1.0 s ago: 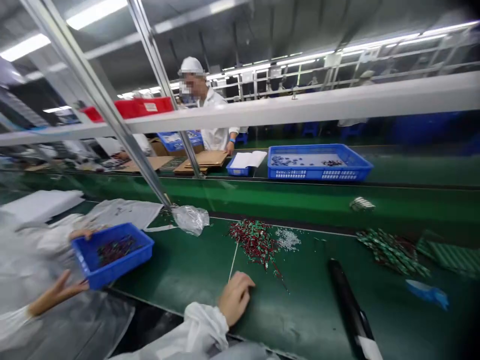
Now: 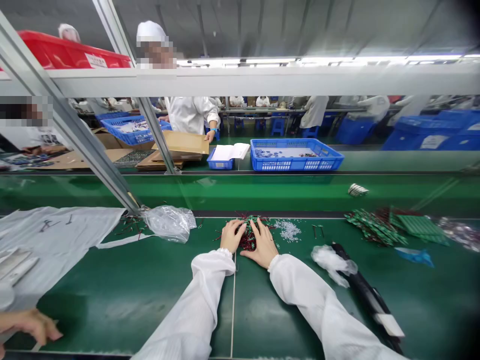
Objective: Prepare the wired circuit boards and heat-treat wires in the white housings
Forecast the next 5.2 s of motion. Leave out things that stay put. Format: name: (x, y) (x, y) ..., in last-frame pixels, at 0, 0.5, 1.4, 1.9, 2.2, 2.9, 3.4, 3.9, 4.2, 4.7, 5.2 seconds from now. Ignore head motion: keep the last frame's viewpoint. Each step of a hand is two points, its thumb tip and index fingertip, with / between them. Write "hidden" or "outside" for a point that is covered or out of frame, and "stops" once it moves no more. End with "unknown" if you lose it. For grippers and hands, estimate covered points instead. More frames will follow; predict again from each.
large bunch of small wired circuit boards: (248, 237) (246, 230) outside outside outside hidden hidden hidden hidden hidden hidden
small bunch of wired circuit boards: hidden hidden (238, 268) (238, 268) (238, 268) (238, 268) (247, 239) (236, 256) (234, 274) stops
right hand: (243, 252)/(251, 221) (245, 234)/(243, 218) outside outside outside (225, 283)/(231, 257) (259, 220)/(257, 218) (239, 245)/(236, 246) (251, 263)/(245, 258) (259, 227)/(255, 229) (255, 231)/(256, 229)

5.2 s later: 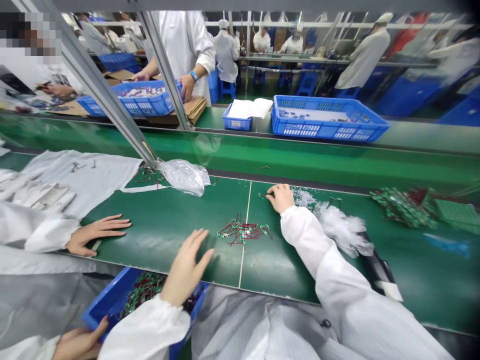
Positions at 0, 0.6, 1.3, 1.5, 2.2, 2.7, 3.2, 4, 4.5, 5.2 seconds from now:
small bunch of wired circuit boards: (243, 231) (220, 236) (135, 311) (140, 307) hidden hidden hidden hidden hidden hidden
black heating iron with white label: (379, 268) (379, 268) (379, 268) (379, 268) (379, 268) (381, 256) (431, 258) (415, 248) stops
thin white plastic glove: (343, 229) (343, 229) (343, 229) (343, 229) (343, 229) (343, 229) (343, 229) (291, 207) (274, 213) (257, 208)
left hand: (211, 250)/(209, 232) (237, 247)/(242, 235) (126, 300)/(129, 289) (132, 290)/(132, 279) (252, 277)/(260, 264) (271, 270)/(271, 250) (275, 265)/(280, 250) (298, 211)/(287, 196) (279, 202)/(285, 201) (262, 202)/(268, 198)
right hand: (267, 194)/(268, 193) (249, 230)/(253, 214) (123, 346)/(125, 305) outside/(119, 330) (305, 266)/(301, 255) (376, 258)/(392, 248) (375, 245)/(403, 230) (294, 221)/(289, 220) (277, 200)/(271, 204) (253, 213)/(252, 196)

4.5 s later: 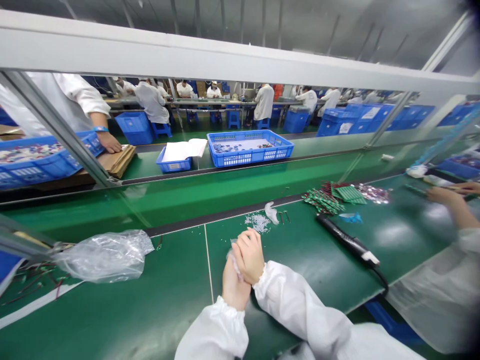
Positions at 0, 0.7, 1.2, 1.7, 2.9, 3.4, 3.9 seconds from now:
thin white plastic glove: (237, 260) (219, 262) (219, 274) (230, 223) (237, 228) (229, 238) (241, 234)
small translucent plastic scrap: (271, 213) (271, 213) (269, 207) (240, 203) (235, 212) (255, 205) (239, 223)
left hand: (238, 245)/(244, 241) (222, 252)/(226, 245) (221, 259)/(217, 269) (240, 209)/(238, 209) (246, 228)/(248, 225) (240, 219)/(238, 227) (241, 221)/(236, 214)
right hand: (235, 245)/(231, 251) (214, 272)/(209, 250) (272, 211)/(274, 210) (249, 207)/(248, 209) (242, 214)/(240, 220) (244, 225)/(240, 234) (242, 233)/(250, 234)

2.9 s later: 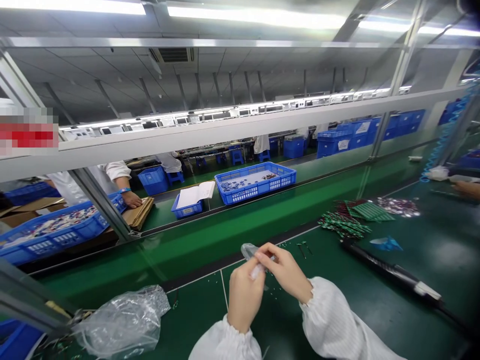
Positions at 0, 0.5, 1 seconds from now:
thin white plastic glove: (256, 271) (250, 283) (262, 277)
small translucent plastic scrap: (251, 252) (270, 242) (258, 264)
left hand: (265, 269)/(267, 265) (258, 259)/(258, 269) (260, 261)/(253, 254)
right hand: (258, 254)/(258, 261) (263, 266)/(260, 277) (263, 276)/(272, 276)

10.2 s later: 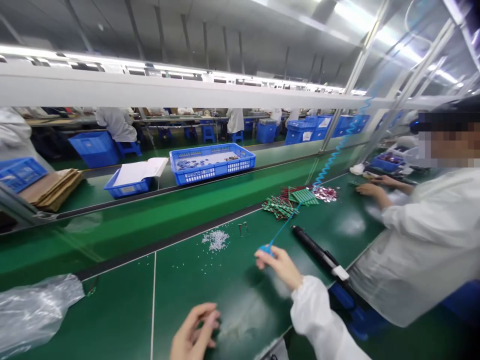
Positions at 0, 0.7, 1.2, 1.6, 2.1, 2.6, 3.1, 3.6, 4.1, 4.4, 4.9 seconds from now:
green circuit board strip with wires: hidden hidden (274, 207) (273, 210) (275, 209) (204, 280) (200, 292) (202, 288) stops
left hand: (213, 316)/(214, 308) (250, 294)/(252, 298) (202, 298)/(209, 302) unknown
right hand: (259, 252)/(257, 258) (212, 257)/(226, 221) (278, 210)/(278, 205) (277, 210)/(277, 210) (275, 209)/(276, 209) (207, 275)/(214, 275) (202, 285)/(207, 288) (204, 284)/(208, 289) (202, 284)/(208, 291) (203, 285)/(206, 289) (198, 283)/(202, 290)

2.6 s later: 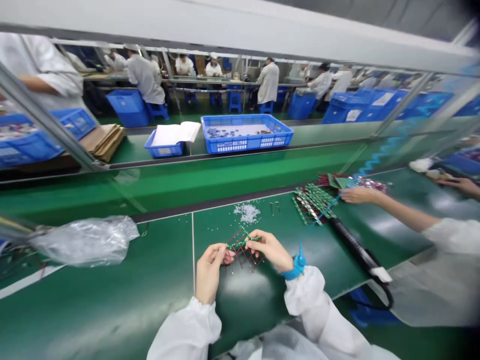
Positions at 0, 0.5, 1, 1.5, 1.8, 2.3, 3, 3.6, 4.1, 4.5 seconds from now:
green circuit board strip with wires: (240, 246) (233, 254) (235, 251) (238, 251) stops
left hand: (228, 246)/(228, 245) (221, 255)/(225, 252) (226, 254)/(224, 260) (230, 252)/(231, 258) (230, 254)/(232, 260) (231, 252)/(232, 260) (227, 251)/(230, 259) (233, 253)/(232, 263) (225, 253)/(223, 260) (236, 255)/(235, 261)
right hand: (245, 243)/(249, 243) (237, 249)/(240, 253) (238, 249)/(240, 254) (237, 248)/(241, 255) (236, 249)/(238, 253) (234, 247)/(235, 253) (235, 251)/(235, 256) (239, 252)/(241, 256) (235, 250)/(236, 257) (235, 255)/(236, 255)

